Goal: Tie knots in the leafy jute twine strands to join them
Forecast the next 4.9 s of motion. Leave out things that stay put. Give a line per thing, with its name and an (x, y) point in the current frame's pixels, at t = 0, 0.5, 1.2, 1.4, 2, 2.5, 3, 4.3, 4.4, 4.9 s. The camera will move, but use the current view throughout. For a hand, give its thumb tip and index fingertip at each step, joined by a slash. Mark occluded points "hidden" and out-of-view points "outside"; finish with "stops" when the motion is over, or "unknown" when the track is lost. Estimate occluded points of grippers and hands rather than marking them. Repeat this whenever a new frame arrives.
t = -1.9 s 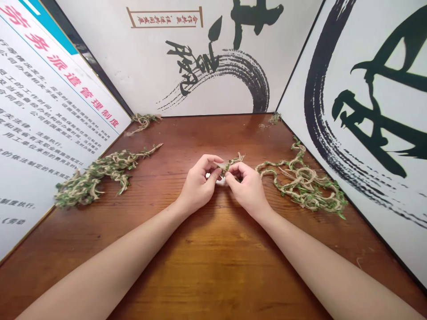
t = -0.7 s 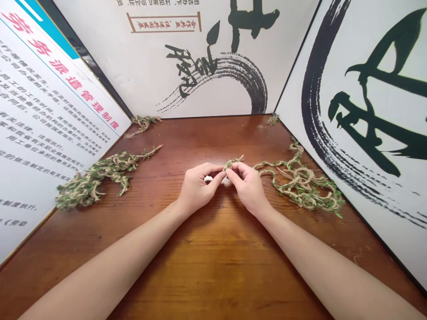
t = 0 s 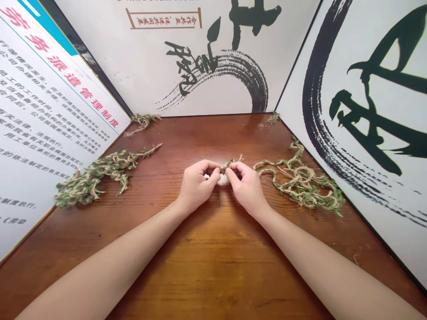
left hand: (218, 170)/(221, 171) (224, 171)/(223, 173) (226, 175)/(228, 176) (227, 175)/(228, 174) (230, 178)/(226, 179) (222, 174)/(225, 180) (225, 174)/(225, 178) (222, 171)/(224, 173) (221, 167)/(220, 173) (225, 172)/(225, 180)
right hand: (226, 169)/(225, 175) (227, 169)/(227, 173) (229, 168)/(228, 173) (231, 167)/(230, 172) (231, 168)/(232, 173) (228, 167)/(229, 171) (228, 168)/(229, 172) (233, 164)/(234, 169) stops

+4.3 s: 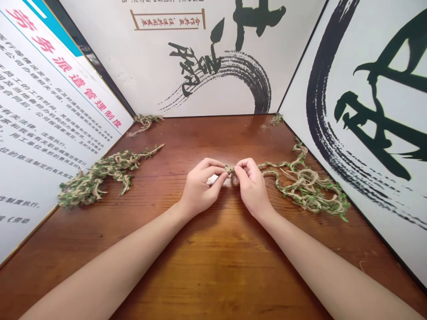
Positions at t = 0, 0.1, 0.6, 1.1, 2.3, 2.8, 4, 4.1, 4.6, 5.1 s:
left hand: (225, 173)/(227, 175) (224, 169)/(223, 174) (228, 174)/(227, 182) (225, 173)/(224, 178) (204, 151)/(200, 158) (201, 151)/(198, 159) (189, 154)/(189, 157) (188, 153)/(187, 157) (181, 151)/(181, 154) (227, 181)/(232, 157)
right hand: (236, 166)/(237, 171) (235, 166)/(237, 172) (236, 165)/(237, 169) (234, 170)/(227, 168) (220, 181)/(217, 180) (221, 182)/(221, 186) (221, 182)/(219, 186) (221, 183)/(219, 187) (220, 183)/(217, 183) (227, 184)/(219, 176)

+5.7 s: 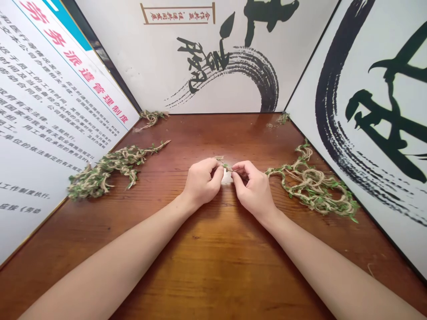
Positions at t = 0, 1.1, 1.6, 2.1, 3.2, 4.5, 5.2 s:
left hand: (220, 167)/(218, 178) (230, 171)/(234, 173) (232, 169)/(234, 169) (232, 171)/(231, 172) (235, 172)/(229, 176) (228, 168)/(227, 172) (229, 168)/(229, 176)

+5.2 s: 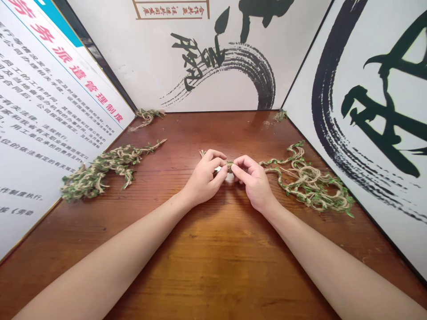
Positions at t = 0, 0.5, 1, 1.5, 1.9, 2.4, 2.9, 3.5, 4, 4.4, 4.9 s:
left hand: (226, 167)/(226, 174) (230, 169)/(231, 167) (228, 171)/(229, 173) (233, 173)/(231, 171) (228, 169)/(227, 173) (229, 172)/(227, 175) (230, 173)/(229, 175) (233, 171)/(228, 175) (237, 182)/(230, 184) (226, 166)/(227, 174) (237, 174)/(225, 186)
right hand: (231, 166)/(235, 172) (231, 165)/(233, 170) (230, 169)/(233, 176) (233, 167)/(235, 173) (233, 167)/(235, 173) (232, 165)/(234, 172) (234, 164)/(235, 169) (237, 162)/(238, 167) stops

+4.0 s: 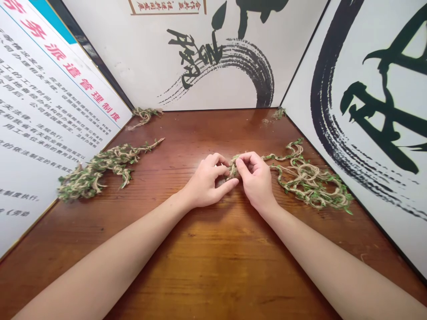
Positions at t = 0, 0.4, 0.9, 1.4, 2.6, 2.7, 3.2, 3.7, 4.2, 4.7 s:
left hand: (235, 180)/(228, 182) (224, 165)/(226, 173) (235, 172)/(223, 184) (231, 172)/(231, 175) (226, 166)/(231, 163) (226, 166)/(230, 165) (221, 165)/(223, 166) (224, 165)/(225, 165) (219, 160)/(217, 168) (218, 159)/(218, 167)
right hand: (237, 160)/(238, 164) (234, 161)/(235, 164) (235, 160)/(237, 163) (232, 161)/(234, 164) (235, 161)/(238, 162) (234, 162)/(233, 160) (223, 168)/(223, 166) (225, 169)/(225, 168) (227, 170)/(228, 163) (230, 168)/(229, 164)

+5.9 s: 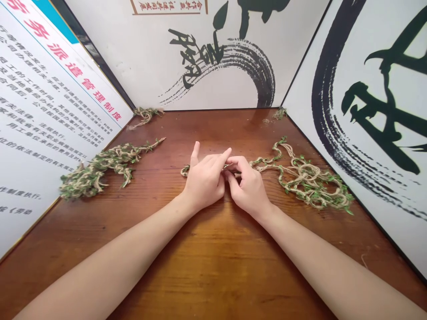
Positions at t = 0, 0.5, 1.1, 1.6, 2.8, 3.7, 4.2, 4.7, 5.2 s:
left hand: (218, 173)/(235, 154) (223, 166)/(220, 178) (226, 168)/(228, 168) (227, 168)/(227, 165) (224, 166)/(222, 170) (228, 167)/(228, 163) (230, 166)/(230, 166) (226, 169)/(223, 164) (221, 167)/(228, 165)
right hand: (228, 173)/(223, 166) (233, 164)/(235, 164) (230, 166)/(225, 165) (230, 164)/(228, 167) (229, 168)/(229, 159) (230, 166)/(233, 158) (229, 167)/(227, 165) (229, 163)/(228, 166) (229, 164)/(228, 167)

